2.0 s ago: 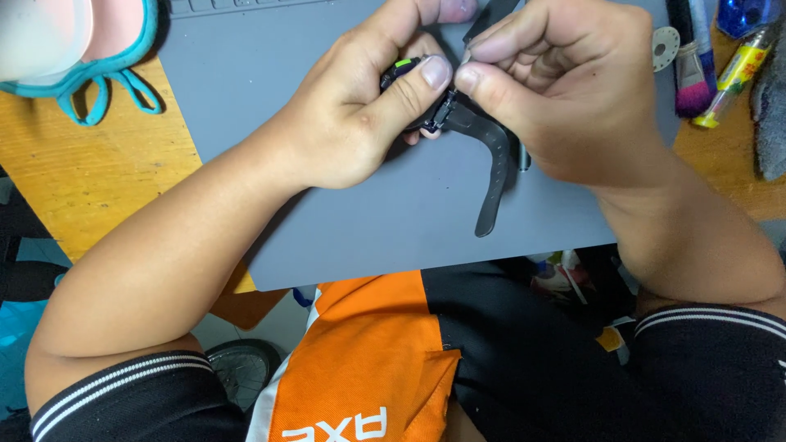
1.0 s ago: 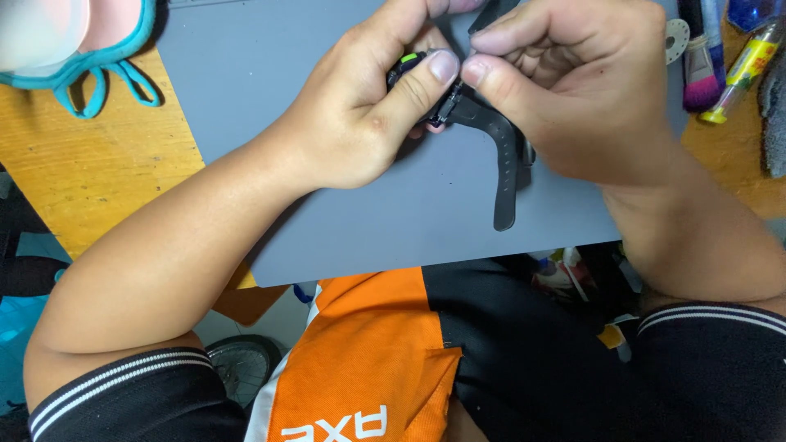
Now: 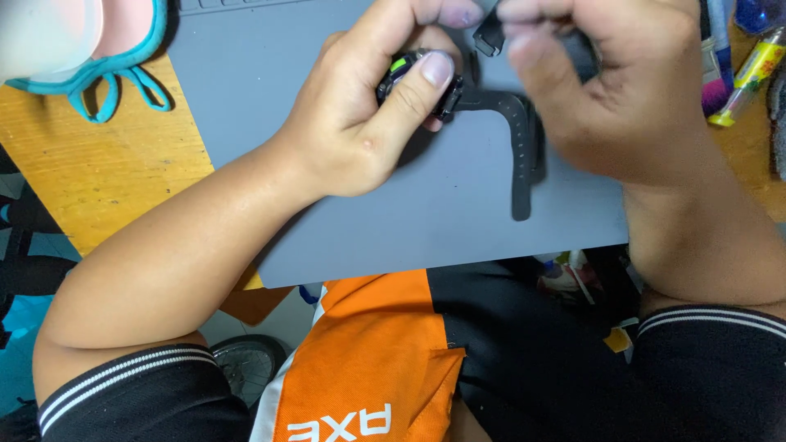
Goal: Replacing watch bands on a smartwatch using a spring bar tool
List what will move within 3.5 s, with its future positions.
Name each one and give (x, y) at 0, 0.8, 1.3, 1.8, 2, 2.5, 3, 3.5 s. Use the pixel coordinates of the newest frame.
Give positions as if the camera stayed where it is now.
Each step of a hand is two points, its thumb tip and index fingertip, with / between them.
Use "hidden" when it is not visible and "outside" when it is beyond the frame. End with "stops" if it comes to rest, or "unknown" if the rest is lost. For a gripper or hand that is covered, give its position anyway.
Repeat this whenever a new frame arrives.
black round watch case: (418, 83) (428, 84) (438, 93) (423, 72) (429, 77) (429, 80) (429, 77) (442, 82)
black watch strap with holes: (521, 129) (509, 178) (514, 184) (512, 169) (509, 172) (512, 170) (520, 125) (526, 109)
left hand: (442, 62)/(468, 22) (450, 59)/(469, 66) (453, 70)/(469, 69) (447, 51)/(465, 16) (448, 65)/(465, 14) (450, 67)/(466, 22) (445, 71)/(455, 26) (461, 85)/(482, 17)

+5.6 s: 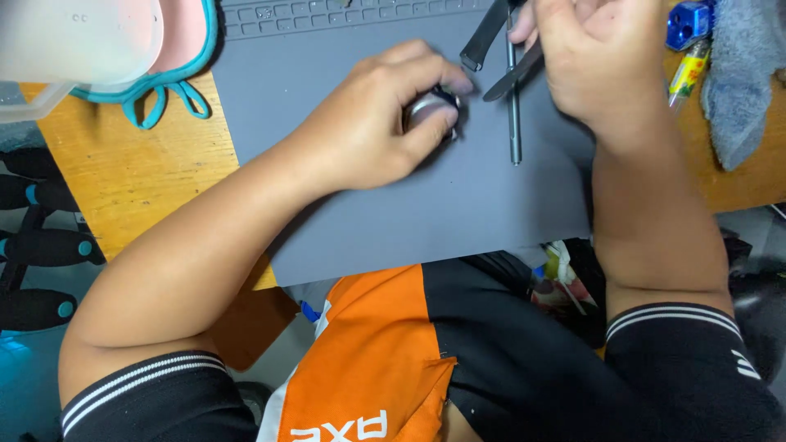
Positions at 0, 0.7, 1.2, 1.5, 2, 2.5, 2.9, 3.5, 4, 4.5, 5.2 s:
black watch strap with holes: (518, 71) (436, 137) (396, 71) (408, 70) (454, 4) (495, 20) (505, 19) (500, 21) (498, 27) (483, 35) (479, 43)
black watch strap, buckle half: (486, 33) (486, 33) (475, 48) outside (474, 188) (489, 47) (490, 46) (488, 40) (501, 35) (489, 43) (487, 52)
left hand: (449, 111)/(470, 91) (466, 80)/(437, 101) (410, 10)/(401, 24) (410, 5)/outside (409, 1)/(399, 6) (446, 66)/(465, 14) (457, 88)/(473, 29) (456, 67)/(471, 20) (444, 58)/(470, 38) (444, 55)/(436, 1) (447, 53)/(439, 18)
right hand: outside/(532, 29) (456, 123)/(453, 58) (464, 74)/(468, 43) outside (501, 176)/(518, 141) (517, 44)/(545, 2) (521, 38)/outside (512, 33)/outside (494, 36)/(534, 6) (488, 50)/(524, 22) (487, 67)/(515, 38)

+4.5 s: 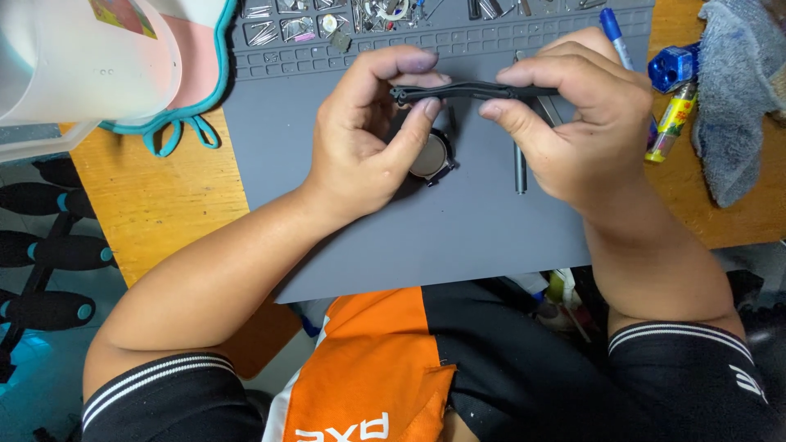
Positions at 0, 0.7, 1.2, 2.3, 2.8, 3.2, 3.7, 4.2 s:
black watch strap with holes: (469, 87) (465, 94) (458, 103) (429, 81) (423, 87) (424, 92) (413, 82) (435, 155)
black watch strap, buckle half: (474, 95) (473, 102) (463, 115) (373, 29) (378, 27) (375, 33) (359, 24) (429, 81)
left hand: (434, 105)/(426, 60) (436, 104)/(428, 76) (421, 97)/(444, 68) (371, 29)/(396, 36) (373, 27)/(398, 38) (372, 30)/(395, 37) (352, 19)/(377, 27) (418, 89)/(441, 106)
right hand: (476, 98)/(506, 75) (476, 112)/(499, 88) (466, 125)/(492, 101) unknown

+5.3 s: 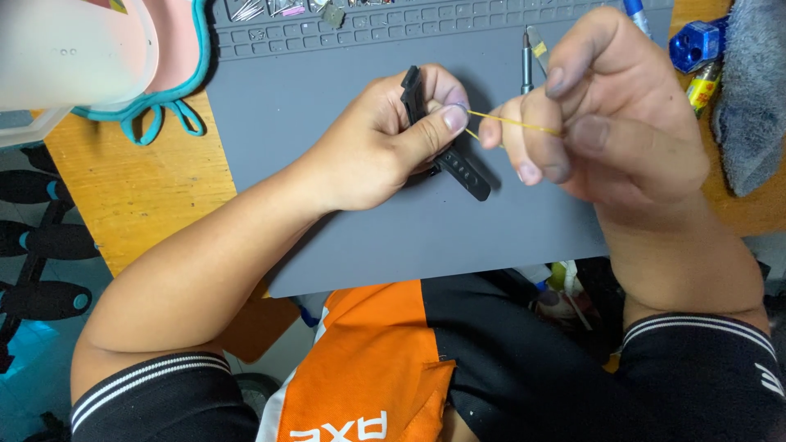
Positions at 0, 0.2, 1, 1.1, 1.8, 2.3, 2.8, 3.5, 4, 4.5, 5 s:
black watch strap with holes: (450, 160) (446, 192) (432, 205) (439, 212) (479, 158) (477, 168) (448, 106) (469, 140) (447, 75) (445, 74) (440, 98)
black watch strap, buckle half: (413, 98) (427, 123) (490, 157) (483, 142) (504, 146) (497, 160) (462, 97) (483, 125) (452, 88) (445, 89) (450, 105)
yellow rubber band: (504, 123) (502, 115) hidden hidden (496, 95) (505, 94) (529, 70) (471, 127) (450, 99) (465, 106) (461, 114)
left hand: (465, 112)/(453, 128) (471, 137)/(457, 160) (463, 197)/(460, 192) (464, 172)/(453, 184) (467, 177)/(452, 191) (461, 158)/(460, 194) (453, 110)/(448, 124) (463, 141)/(458, 160) (426, 77)/(437, 109) (421, 69)/(430, 105) (425, 90)/(432, 118)
right hand: (571, 126)/(560, 87) (518, 129)/(505, 86) (458, 167)/(462, 147) (469, 149)/(477, 139) (480, 147)/(482, 140) (488, 142)/(484, 147) (516, 89)/(552, 30) (470, 159)/(496, 93) (476, 124)/(475, 127) (521, 162)/(503, 170) (528, 130)/(515, 156)

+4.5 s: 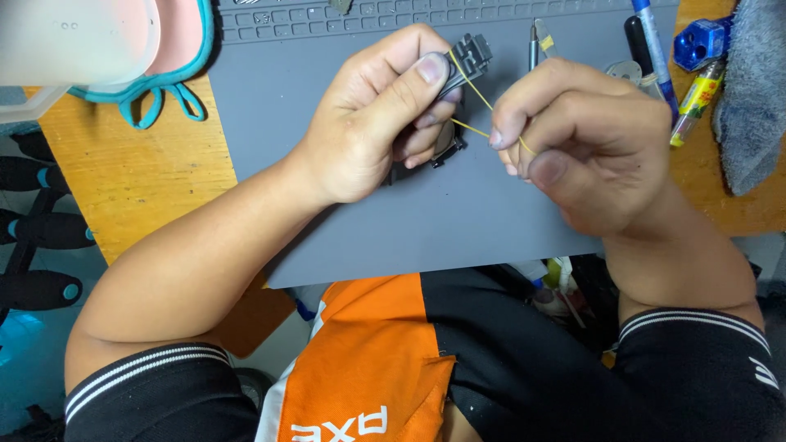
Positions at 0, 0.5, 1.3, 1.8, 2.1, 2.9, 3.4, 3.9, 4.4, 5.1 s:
black watch strap with holes: (459, 66) (454, 92) (458, 143) (471, 82) (471, 80) (458, 157) (475, 96) (472, 94) (487, 208) (476, 88)
black watch strap, buckle half: (459, 82) (464, 99) (485, 142) (474, 95) (471, 95) (478, 99) (482, 102) (472, 109) (495, 216) (486, 92)
yellow rubber band: (479, 101) (474, 109) (486, 138) (477, 110) (475, 105) (483, 157) (478, 103) (470, 100) (487, 197) (477, 98)
left hand: (436, 60)/(442, 99) (440, 82)/(444, 112) (471, 143)/(458, 164) (456, 80)/(451, 115) (447, 79)/(458, 113) (474, 157)/(451, 176) (464, 93)/(455, 124) (448, 93)/(457, 121) (477, 195)/(457, 215) (462, 86)/(452, 125)
right hand: (537, 159)/(515, 167) (543, 126)/(527, 153) (511, 118)/(498, 141) (501, 132)/(492, 147) (497, 128)/(491, 142) (502, 139)/(508, 159) (495, 117)/(499, 126) (489, 123)/(503, 147) (505, 147)/(507, 108) (498, 124)/(518, 126)

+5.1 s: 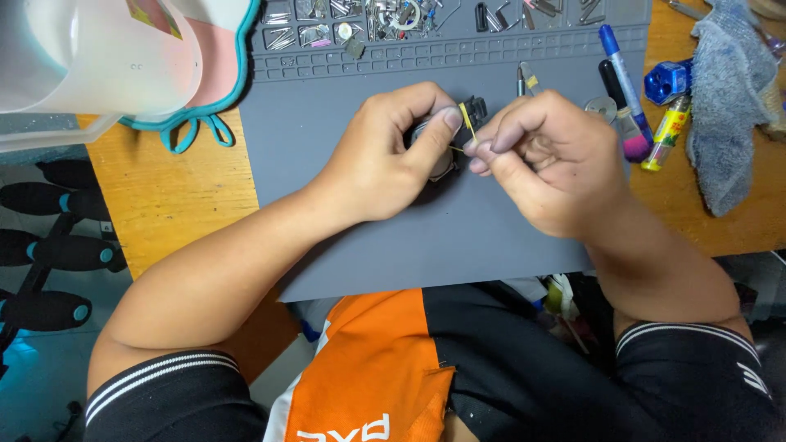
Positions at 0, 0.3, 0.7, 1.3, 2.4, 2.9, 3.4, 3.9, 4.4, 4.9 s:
black watch strap with holes: (467, 115) (470, 107) (472, 110) (459, 105) (454, 137) (472, 109) (473, 157) (457, 175) (468, 110) (460, 99)
black watch strap, buckle half: (475, 119) (464, 132) (475, 123) (457, 125) hidden (472, 124) (480, 167) (486, 183) (476, 114) (465, 112)
yellow rubber band: (468, 124) (468, 115) (469, 116) (460, 116) (470, 137) (469, 114) (470, 158) (479, 179) (468, 116) (458, 103)
left hand: (455, 114)/(447, 146) (452, 111)/(452, 133) (449, 114)/(461, 135) (439, 109)/(453, 133) (464, 138)/(455, 156) (451, 111)/(460, 132) (453, 151)/(461, 175) (468, 179)/(455, 192) (455, 115)/(455, 133) (442, 103)/(457, 120)
right hand: (487, 146)/(504, 147) (488, 137)/(522, 132) (496, 142)/(531, 137) (502, 117)/(521, 89) (482, 145)/(508, 125) (484, 132)/(518, 124) (500, 158)/(506, 125) (525, 161)/(534, 102) (488, 152)/(516, 154) (469, 133)/(497, 115)

